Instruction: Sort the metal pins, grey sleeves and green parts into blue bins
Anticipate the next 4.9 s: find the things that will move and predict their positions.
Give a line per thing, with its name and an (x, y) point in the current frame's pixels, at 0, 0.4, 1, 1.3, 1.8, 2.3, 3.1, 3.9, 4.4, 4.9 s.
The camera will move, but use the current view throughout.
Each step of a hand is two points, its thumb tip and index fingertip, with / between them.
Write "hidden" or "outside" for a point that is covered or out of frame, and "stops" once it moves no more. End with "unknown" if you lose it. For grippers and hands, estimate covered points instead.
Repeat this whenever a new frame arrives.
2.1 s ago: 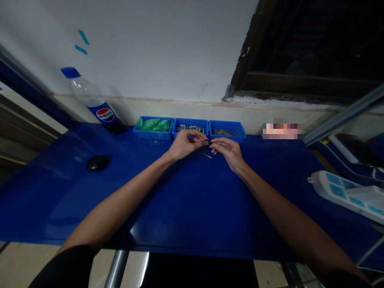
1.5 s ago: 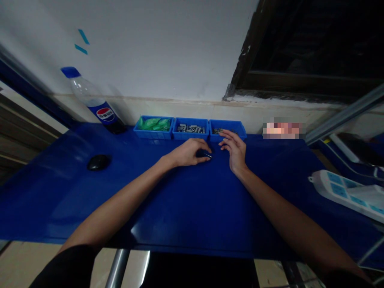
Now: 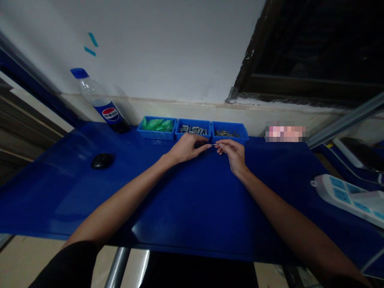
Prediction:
left hand: (209, 148)/(209, 146) (198, 150)/(206, 152) (204, 147)/(210, 139) (207, 147)/(210, 137) (198, 151)/(203, 150) (201, 149)/(207, 147) (206, 147)/(209, 135) (204, 156)/(204, 156) (200, 158)/(198, 160) (200, 159)/(199, 160)
right hand: (220, 145)/(217, 143) (227, 142)/(224, 134) (224, 142)/(221, 138) (214, 149)/(212, 144) (227, 142)/(226, 131) (226, 143)/(224, 135) (218, 146)/(216, 142) (219, 145)/(217, 148) (209, 157)/(215, 165) (209, 158)/(214, 164)

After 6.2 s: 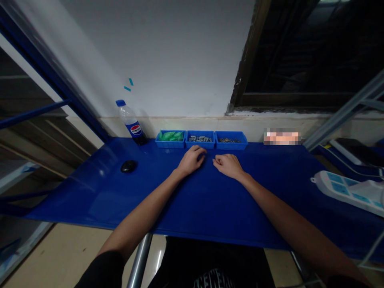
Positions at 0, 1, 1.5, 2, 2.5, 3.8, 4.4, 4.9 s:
bunch of grey sleeves: (200, 139) (204, 142) (202, 145) (204, 148) (210, 156) (211, 160) stops
left hand: (203, 155)/(207, 153) (195, 151)/(202, 151) (202, 156)/(202, 155) (213, 159)/(209, 155) (213, 160)/(208, 161) (203, 159)/(201, 153) (214, 165)/(213, 154) (217, 164)/(216, 153)
right hand: (215, 160)/(220, 166) (218, 151)/(219, 149) (212, 149)/(217, 146) (213, 151)/(218, 151) (217, 154)/(218, 153) (213, 135)/(217, 134) (223, 140)/(225, 138) (229, 147)/(237, 148)

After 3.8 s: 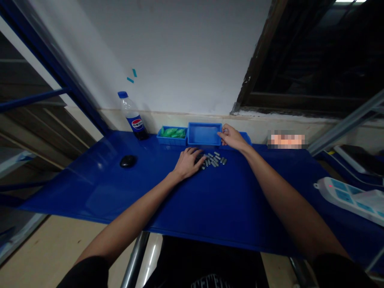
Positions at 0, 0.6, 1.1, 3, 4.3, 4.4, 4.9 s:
blue plastic bin: (241, 138) (233, 139) (238, 140) (195, 140) (214, 140) (217, 140) (223, 137)
bunch of grey sleeves: (213, 160) (217, 161) (215, 159) (198, 167) stops
bunch of metal pins: hidden (232, 139) (234, 141) (215, 156) (219, 165) (216, 163) (216, 163)
left hand: (205, 158)/(203, 152) (216, 165)/(216, 153) (219, 164)/(218, 153) (199, 146)/(186, 130) (220, 154)/(208, 127) (222, 155)/(211, 128) (226, 146)/(216, 124)
right hand: (217, 134)/(221, 134) (227, 140)/(229, 138) (232, 147)/(240, 149) (211, 159)/(212, 150) (223, 150)/(222, 147) (222, 155)/(222, 150) (219, 153)/(220, 151)

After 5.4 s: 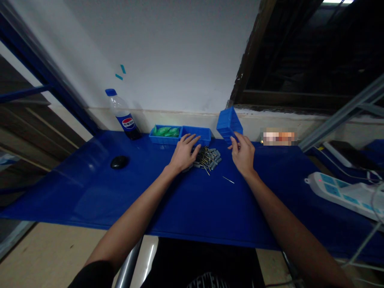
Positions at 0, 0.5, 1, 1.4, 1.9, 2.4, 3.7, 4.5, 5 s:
blue plastic bin: (229, 126) (228, 137) stops
blue plastic bin: (165, 134) (165, 134) (165, 134) (165, 134) (165, 134) (165, 134) (165, 138) (197, 133) (212, 137)
metal pin: (229, 180) (229, 180) (229, 180) (223, 172) hidden hidden hidden hidden hidden
bunch of grey sleeves: (211, 158) (211, 158) (211, 158) (212, 158) (209, 160) (190, 161) (190, 161) hidden hidden
bunch of green packets: (166, 132) (166, 132) (166, 132) (166, 132) (166, 132) (166, 132) (166, 135) (205, 157) (215, 155)
left hand: (200, 146)/(201, 137) (203, 152)/(202, 142) (205, 153)/(204, 143) (214, 166)/(214, 152) (206, 168)/(209, 149) (189, 149)/(188, 151) (177, 139)/(182, 140) (204, 153)/(189, 128) (211, 153)/(202, 123)
right hand: (233, 139)/(231, 133) (226, 147)/(224, 139) (224, 160)/(229, 150) (230, 176)/(225, 175) (216, 158)/(213, 154) (209, 152)/(207, 152) (183, 140)/(184, 139) (210, 133)/(197, 128) (227, 133)/(211, 129)

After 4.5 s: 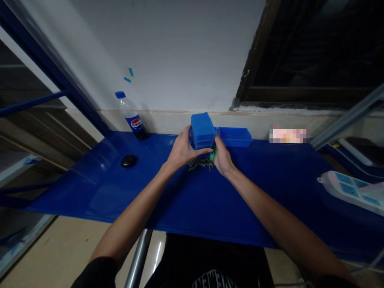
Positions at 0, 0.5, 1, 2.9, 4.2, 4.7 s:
blue plastic bin: (203, 131) (218, 135) (204, 138) (164, 135) (172, 134) (172, 134)
bunch of green packets: (212, 155) (221, 153) hidden (199, 166) (208, 164) (209, 163)
left hand: (211, 152)/(195, 127) (218, 151)/(207, 122) (206, 151)/(195, 127) unknown
right hand: (216, 132)/(203, 127) (234, 131)/(217, 128) unknown

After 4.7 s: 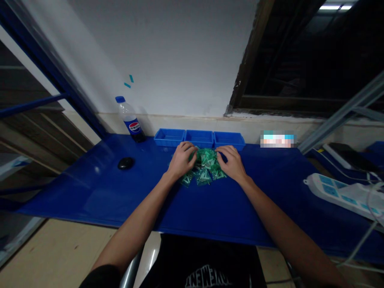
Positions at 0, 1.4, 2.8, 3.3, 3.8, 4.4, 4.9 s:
bunch of green packets: (204, 166) (206, 166) (197, 169) stops
small green packet: hidden hidden hidden (207, 158) (207, 157) (170, 136) (169, 139)
left hand: (196, 153)/(199, 152) (205, 159)/(207, 157) (188, 146)/(189, 147) (201, 156)/(201, 154) (206, 158)/(198, 165) (181, 136)/(184, 141) (193, 145)/(194, 149)
right hand: (219, 154)/(214, 153) (219, 173)/(224, 167) (214, 157)/(215, 151) (210, 160)/(216, 158) (213, 156)/(214, 148) (211, 159)/(211, 149) (209, 159)/(207, 153)

